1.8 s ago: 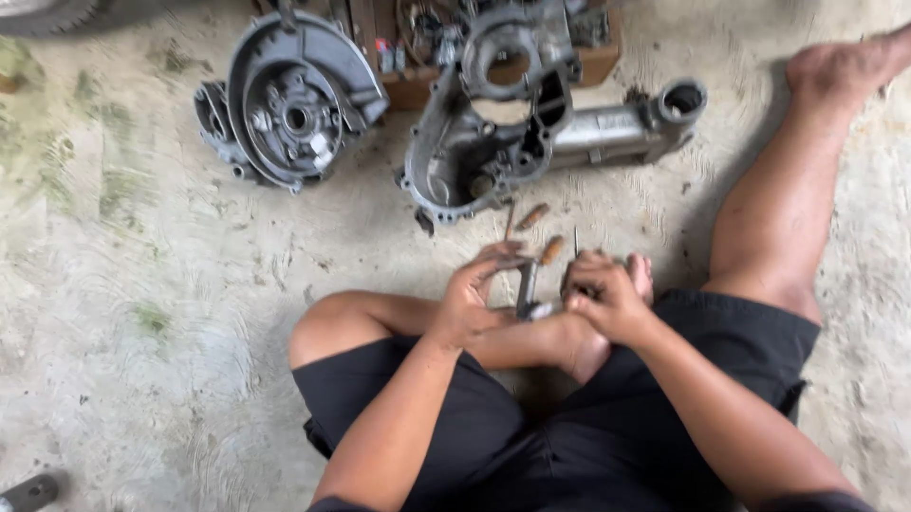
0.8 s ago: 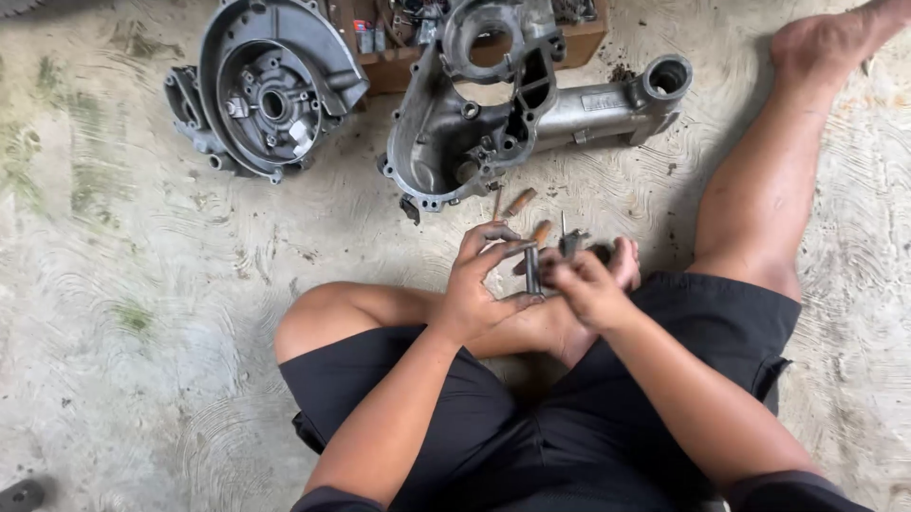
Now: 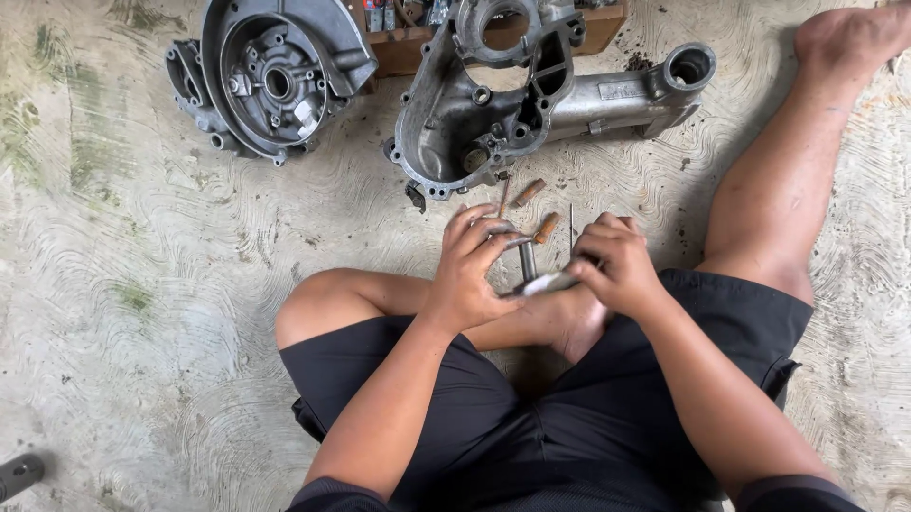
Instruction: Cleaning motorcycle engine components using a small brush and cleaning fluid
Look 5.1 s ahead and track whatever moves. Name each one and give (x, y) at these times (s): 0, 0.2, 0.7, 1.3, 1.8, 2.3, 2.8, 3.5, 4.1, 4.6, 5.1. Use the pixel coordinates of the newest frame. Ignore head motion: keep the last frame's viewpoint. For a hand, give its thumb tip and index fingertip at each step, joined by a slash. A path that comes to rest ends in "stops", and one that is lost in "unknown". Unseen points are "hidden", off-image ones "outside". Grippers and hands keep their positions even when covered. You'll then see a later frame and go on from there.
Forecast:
steel cylindrical pin: (528, 262) (528, 263) (517, 258) (518, 265) (521, 263) (510, 265) (519, 275) (518, 273) (513, 254) (522, 115) (546, 177)
small red-handled toothbrush: (572, 276) (565, 279) (622, 200) (559, 287) (565, 279) (569, 256) (571, 245) (576, 237) (557, 267) (571, 251) (571, 251)
thin metal pick: (571, 230) (571, 230) (571, 230) (571, 230) (571, 230) (571, 230) (571, 230) (571, 230) (571, 230) (571, 230) (579, 247)
crankcase half with swingarm tube and long stud: (504, 97) (504, 97) (504, 97) (504, 97) (504, 97) (504, 97) (504, 97) (504, 97) (504, 97) (501, 90) (521, 128)
left hand: (539, 287)/(522, 240) (539, 288)/(526, 241) (528, 285)/(511, 233) (525, 302)/(521, 245) (526, 297)/(521, 243) (510, 287)/(509, 243) (514, 297)/(515, 252) (515, 299)/(516, 250) (522, 279)/(509, 227) (546, 132)/(519, 93) (556, 196)/(533, 147)
right hand: (568, 264)/(584, 262) (564, 265)/(582, 257) (620, 202)/(627, 216) (557, 268)/(568, 271) (557, 277)/(577, 270) (565, 262)/(589, 251) (564, 258)/(584, 247) (572, 246)/(593, 239) (566, 250)/(574, 225) (574, 237)/(592, 232) (555, 239)/(577, 235)

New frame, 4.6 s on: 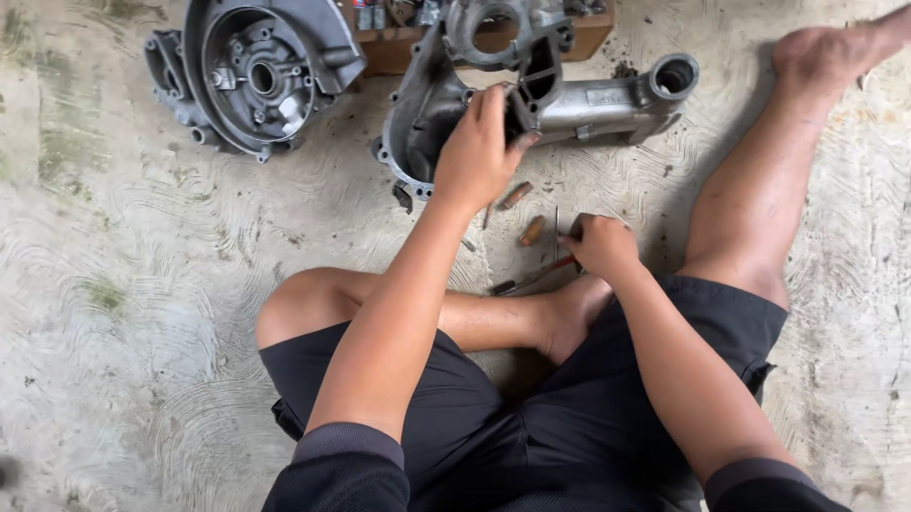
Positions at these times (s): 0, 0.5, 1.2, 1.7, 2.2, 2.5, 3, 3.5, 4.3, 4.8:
steel cylindrical pin: (512, 119) (536, 182) (537, 200) hidden hidden hidden hidden hidden hidden hidden
thin metal pick: (557, 236) (565, 252) (578, 278) (640, 106) (568, 75) (567, 101) (569, 125) (576, 154) (562, 163) (537, 151)
crankcase half with swingarm tube and long stud: (492, 94) (511, 133) (512, 141) (516, 145) (517, 145) (520, 155) (522, 163) (531, 182) (532, 191) (526, 183)
left hand: (536, 137)/(510, 98) (545, 200)/(523, 151) (544, 220)/(532, 171) (542, 226)/(559, 206) (540, 222)/(564, 203) (544, 230)/(566, 222) (543, 230)/(559, 235) (552, 245)/(554, 251) (549, 248)/(559, 253) (545, 244)/(554, 247)
right hand: (560, 241)/(578, 237) (542, 243)/(564, 239) (576, 270)/(565, 262) (634, 116)/(615, 112) (562, 88)/(557, 77) (567, 108)/(564, 106) (572, 128)/(565, 131) (579, 156)/(574, 161) (558, 170)/(554, 170) (548, 163)/(545, 161)

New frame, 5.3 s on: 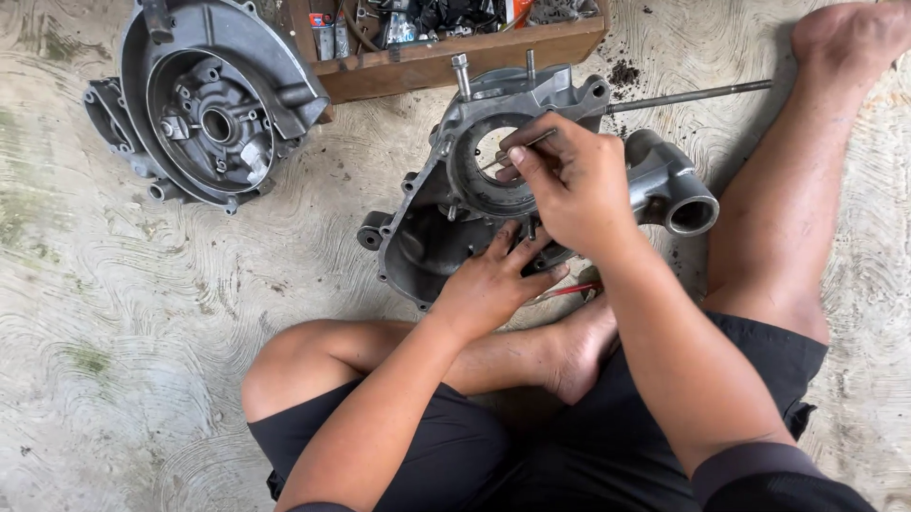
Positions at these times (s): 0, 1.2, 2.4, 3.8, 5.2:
thin metal pick: (515, 152) (512, 138) hidden (536, 256) (516, 193)
crankcase half with swingarm tube and long stud: (501, 195) (497, 178) (505, 194) (523, 211) (524, 211)
left hand: (534, 278)/(554, 277) (551, 268)/(554, 269) (544, 283)/(566, 272) (542, 289)/(559, 292) (559, 300)/(591, 282)
right hand: (519, 149)/(508, 148) (521, 113)/(511, 105) (499, 156)/(512, 146) (546, 266)/(539, 259) (514, 199)/(519, 201)

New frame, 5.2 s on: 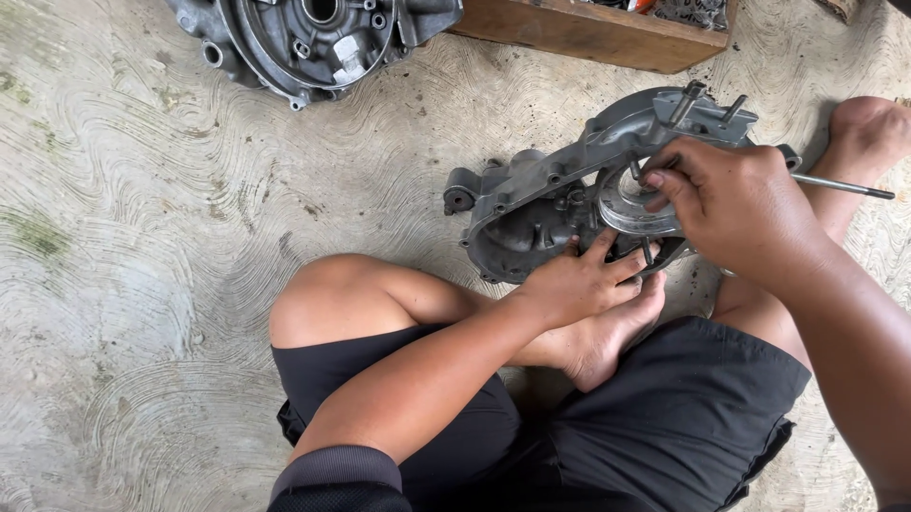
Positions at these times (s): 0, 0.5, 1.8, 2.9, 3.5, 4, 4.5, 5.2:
steel cylindrical pin: hidden hidden hidden (661, 179) (628, 274) (589, 260) (619, 286) (633, 325)
small red-handled toothbrush: (597, 286) (597, 286) (597, 286) (597, 286) (597, 286) (597, 286) (623, 299) (680, 328)
thin metal pick: (658, 171) (648, 169) (665, 142) (712, 270) (670, 271) (585, 251) (648, 250) (629, 263)
crankcase half with swingarm tube and long stud: (609, 196) (611, 195) (611, 184) (634, 96) (620, 99) stops
left hand: (616, 290)/(653, 279) (617, 290)/(647, 281) (619, 265)/(646, 269) (631, 198)/(680, 160) (642, 317)/(629, 240) (591, 284)/(594, 224) (625, 331)/(631, 251) (614, 341)/(640, 298)
right hand: (655, 176)/(655, 180) (653, 176)/(658, 177) (675, 175)/(679, 171) (724, 283)/(723, 276) (665, 279)/(672, 274) (593, 280)/(596, 262) (615, 303)/(616, 288) (687, 333)/(661, 335)

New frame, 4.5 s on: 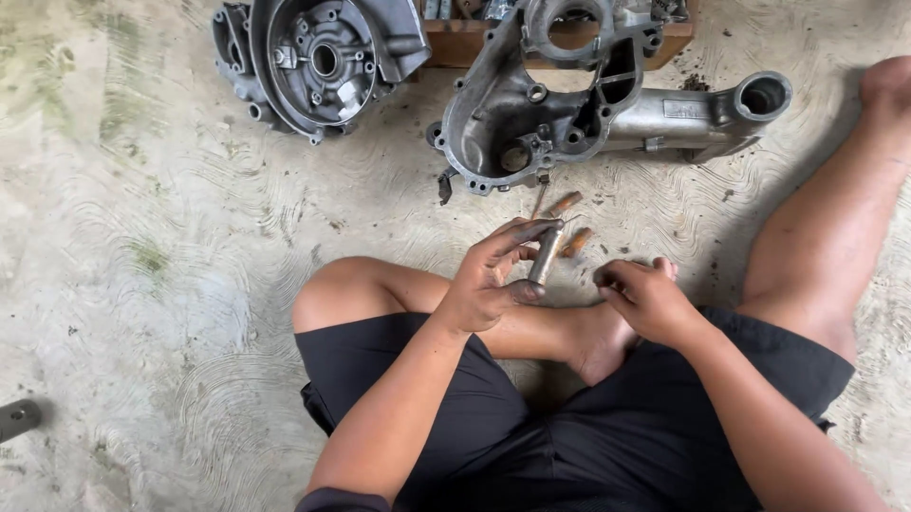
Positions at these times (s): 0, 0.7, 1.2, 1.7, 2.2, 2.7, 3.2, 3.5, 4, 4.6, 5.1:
steel cylindrical pin: (544, 256) (576, 296) (554, 285) (562, 277) (580, 283) (567, 272) (561, 270) (557, 270) (562, 280) stops
small red-handled toothbrush: (600, 286) (625, 295) (609, 279) (604, 292) (617, 266) (626, 290) (625, 283) (614, 282) (641, 292) (606, 306) (616, 301)
left hand: (548, 293)/(557, 225) (566, 314)/(573, 268) (558, 308)/(554, 257) (566, 311)/(561, 256) (578, 303)/(580, 260) (573, 304)/(564, 250) (566, 290)/(560, 244) (555, 288)/(559, 246) (571, 307)/(560, 246) (571, 318)/(558, 260) (570, 317)/(568, 256)
right hand: (605, 294)/(606, 279) (639, 304)/(623, 311) (618, 289)/(635, 281) (616, 289)/(634, 282) (583, 296)/(585, 291) (629, 292)/(638, 284) (621, 286)/(640, 277) (619, 284)/(643, 273) (633, 289)/(638, 285) (612, 310)/(617, 303) (620, 307)/(630, 299)

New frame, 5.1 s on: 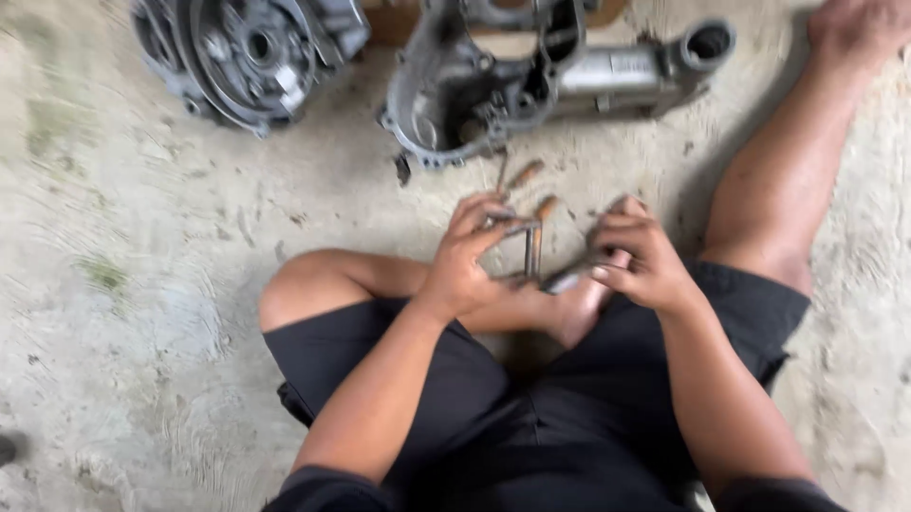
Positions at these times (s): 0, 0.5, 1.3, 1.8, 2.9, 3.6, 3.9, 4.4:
small red-handled toothbrush: (588, 265) (600, 254) (594, 245) (586, 250) (580, 245) (588, 246) (583, 259) (603, 245)
right hand: (591, 270)/(602, 261) (594, 261)/(611, 253) (588, 248)/(590, 250) (585, 252)/(601, 245) (576, 253)/(599, 238) (588, 247)/(596, 242) (587, 254)/(593, 249) (595, 251)/(601, 244)

